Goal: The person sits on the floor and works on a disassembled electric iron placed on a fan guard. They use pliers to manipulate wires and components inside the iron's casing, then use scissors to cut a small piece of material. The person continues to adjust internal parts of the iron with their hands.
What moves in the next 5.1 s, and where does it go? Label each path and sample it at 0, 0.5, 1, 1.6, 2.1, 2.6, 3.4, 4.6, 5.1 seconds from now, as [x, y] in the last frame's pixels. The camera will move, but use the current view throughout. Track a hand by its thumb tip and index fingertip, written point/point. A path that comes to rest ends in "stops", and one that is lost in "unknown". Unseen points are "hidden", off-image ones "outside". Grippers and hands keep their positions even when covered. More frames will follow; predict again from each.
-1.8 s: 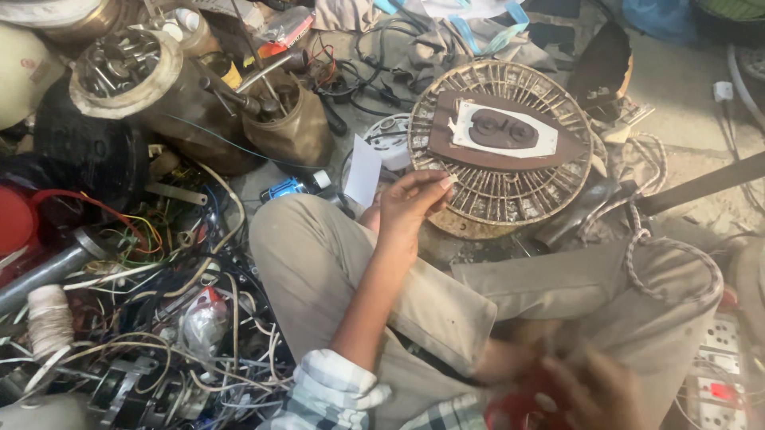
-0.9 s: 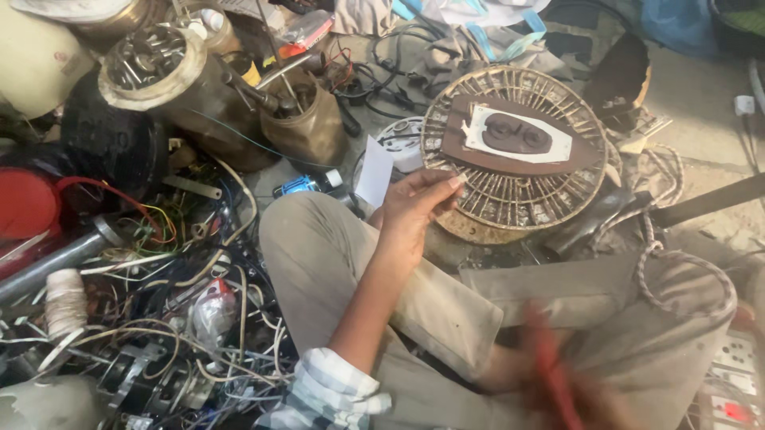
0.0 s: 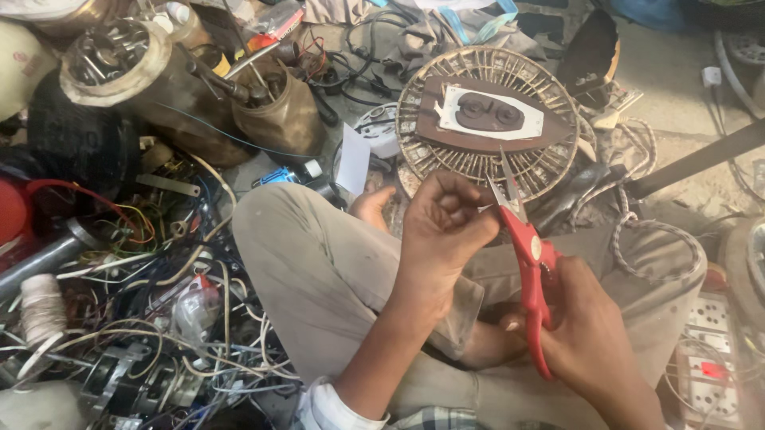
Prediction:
red-handled scissors: [530, 257] [525, 260] [521, 261] [559, 275] [566, 229] [526, 219] stops
small white insulating sleeve: [493, 208] [494, 209] [483, 211] [509, 197] [507, 187] [579, 238] [579, 229] [472, 64] [424, 80]
left hand: [495, 221]/[473, 198] [497, 217]/[463, 202] [500, 214]/[462, 200] [496, 200]/[466, 179] [488, 188]/[482, 170] [544, 233]/[546, 219] [539, 225]/[547, 212] [344, 79]/[349, 85] [337, 83]/[343, 88]
right hand: [506, 316]/[552, 282] [498, 318]/[531, 270] [495, 319]/[530, 296] [530, 302]/[546, 276] [590, 227]/[603, 233] [567, 249]/[586, 218] [567, 231]/[588, 212] [471, 75]/[473, 76] [425, 87]/[426, 88]

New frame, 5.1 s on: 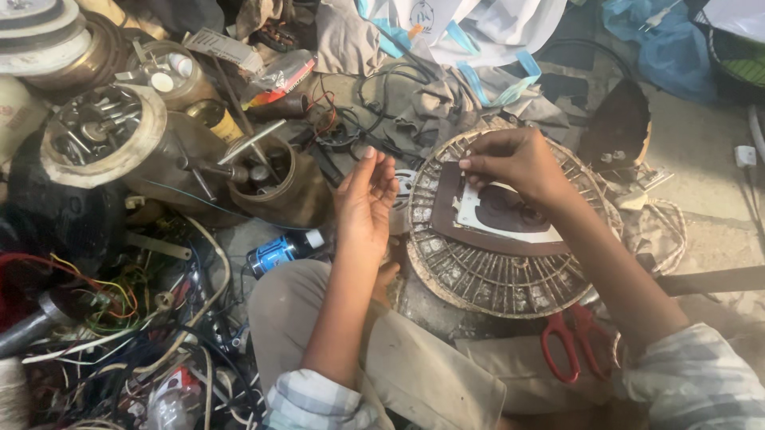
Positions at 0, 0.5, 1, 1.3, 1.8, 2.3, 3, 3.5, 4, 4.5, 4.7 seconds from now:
small white insulating sleeve: [466, 156] [466, 162] [458, 170] [460, 169] [466, 181] [465, 180] [463, 184] [460, 178] hidden hidden hidden
left hand: [369, 156]/[375, 159] [370, 152]/[375, 155] [375, 151]/[378, 153] [415, 163]/[414, 154] [466, 190]/[458, 175] [470, 190]/[457, 179] [466, 190]/[458, 173] [448, 188]/[447, 159] [436, 171]/[429, 148] [442, 172]/[439, 149] [443, 172]/[440, 150]
right hand: [467, 166]/[467, 164] [469, 169]/[470, 160] [459, 178]/[464, 166] [462, 175]/[463, 165] [477, 177]/[464, 168] [470, 180]/[460, 174] [467, 182]/[458, 175] [465, 191]/[452, 179] [464, 184]/[465, 173] stops

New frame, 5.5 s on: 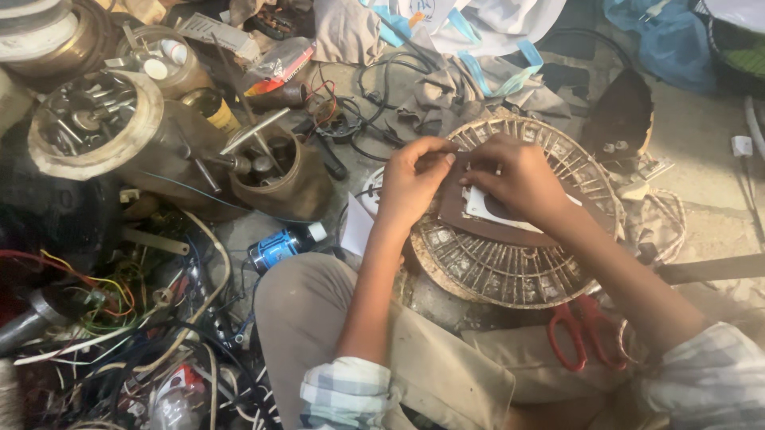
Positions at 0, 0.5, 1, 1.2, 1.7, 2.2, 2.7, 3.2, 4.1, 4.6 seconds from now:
iron casing with black handle and cord: [619, 117] [619, 117] [619, 117] [619, 117] [619, 117] [619, 117] [619, 117] [619, 117] [625, 117] [679, 154]
brown iron soleplate with white element: [509, 208] [516, 200] [515, 199] [518, 200] stops
left hand: [452, 159]/[453, 148] [455, 163]/[452, 162] [455, 163]/[455, 162] [469, 180]/[462, 168] [473, 174]/[458, 171] [481, 172]/[462, 170] [443, 145]/[431, 160] [404, 139]/[414, 154] [400, 141]/[409, 149] [405, 137]/[415, 148]
right hand: [466, 181]/[469, 163] [493, 170]/[485, 156] [512, 174]/[501, 162] [553, 221]/[548, 209] [601, 408]/[604, 401] [602, 400]/[599, 386] [602, 403]/[602, 386] [665, 156]/[656, 146] [628, 142]/[631, 143] [718, 149]/[718, 143]

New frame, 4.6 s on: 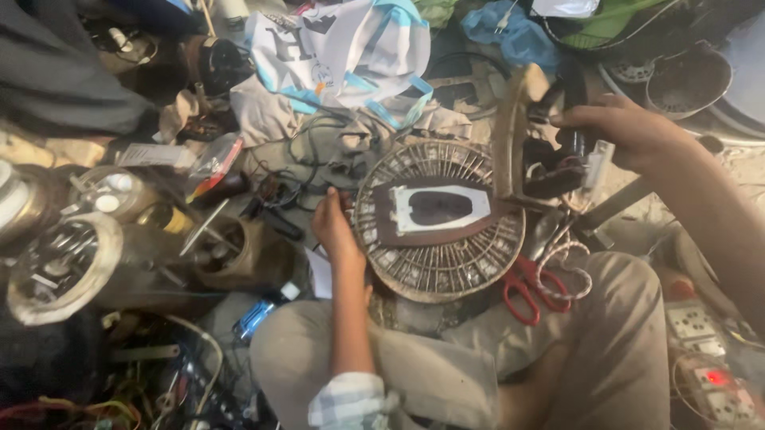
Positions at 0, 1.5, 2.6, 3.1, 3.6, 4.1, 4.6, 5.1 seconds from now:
iron casing with black handle and cord: [535, 134] [300, 175] [325, 170] [329, 172] [341, 173] [344, 171] [353, 169] [367, 169]
left hand: [331, 191]/[343, 196] [308, 219]/[319, 220] [325, 204]/[328, 194] [327, 200]/[327, 189] [332, 194]/[322, 181] [333, 192]/[326, 182] [333, 187]/[329, 180] [339, 188]/[333, 181]
right hand: [563, 119]/[567, 112] [417, 300]/[424, 250] [443, 240]/[436, 229] [408, 206]/[404, 192] [394, 197]/[388, 186] stops

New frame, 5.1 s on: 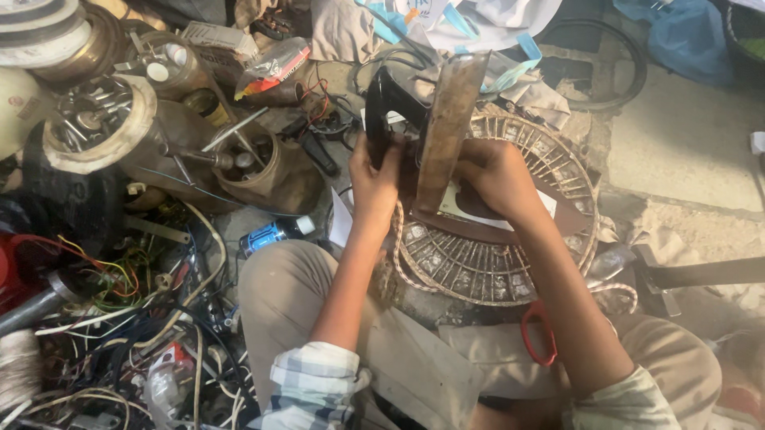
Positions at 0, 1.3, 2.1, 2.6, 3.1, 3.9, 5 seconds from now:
iron casing with black handle and cord: [436, 131] [437, 152] [438, 136] [442, 140] [445, 142] [431, 133] [401, 126]
left hand: [399, 140]/[396, 130] [405, 144]/[398, 126] [399, 144]/[392, 126] [404, 141]/[400, 127] [404, 143]/[399, 129] [403, 142]/[397, 126] [397, 149]/[377, 123]
right hand: [457, 168]/[448, 158] [459, 176]/[458, 155] [464, 169]/[453, 154] [459, 170]/[452, 152] [459, 163]/[449, 151] [453, 175]/[452, 153] [449, 180]/[461, 166]

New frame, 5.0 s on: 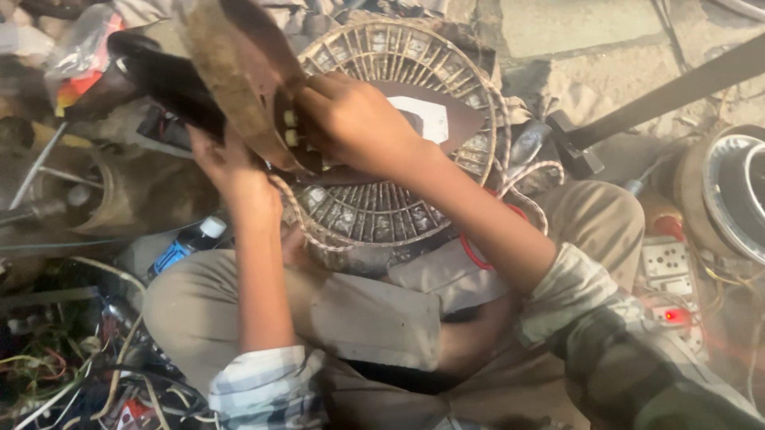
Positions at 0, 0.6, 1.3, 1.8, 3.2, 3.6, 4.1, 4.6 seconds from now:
iron casing with black handle and cord: [233, 84] [258, 108] [253, 79] [286, 83] [272, 86] [284, 81] [254, 81] [266, 94]
left hand: [239, 114]/[203, 89] [237, 114]/[210, 90] [232, 96]/[225, 80] [241, 99]/[227, 84] [239, 100]/[225, 82] [244, 103]/[228, 85] [229, 105]/[218, 92] [233, 106]/[220, 93]
right hand: [306, 131]/[310, 110] [300, 130]/[303, 110] [323, 110]/[306, 97] [323, 110]/[304, 96] [319, 120]/[320, 113] [311, 122]/[303, 100] [309, 111]/[303, 108] [316, 142]/[294, 116]

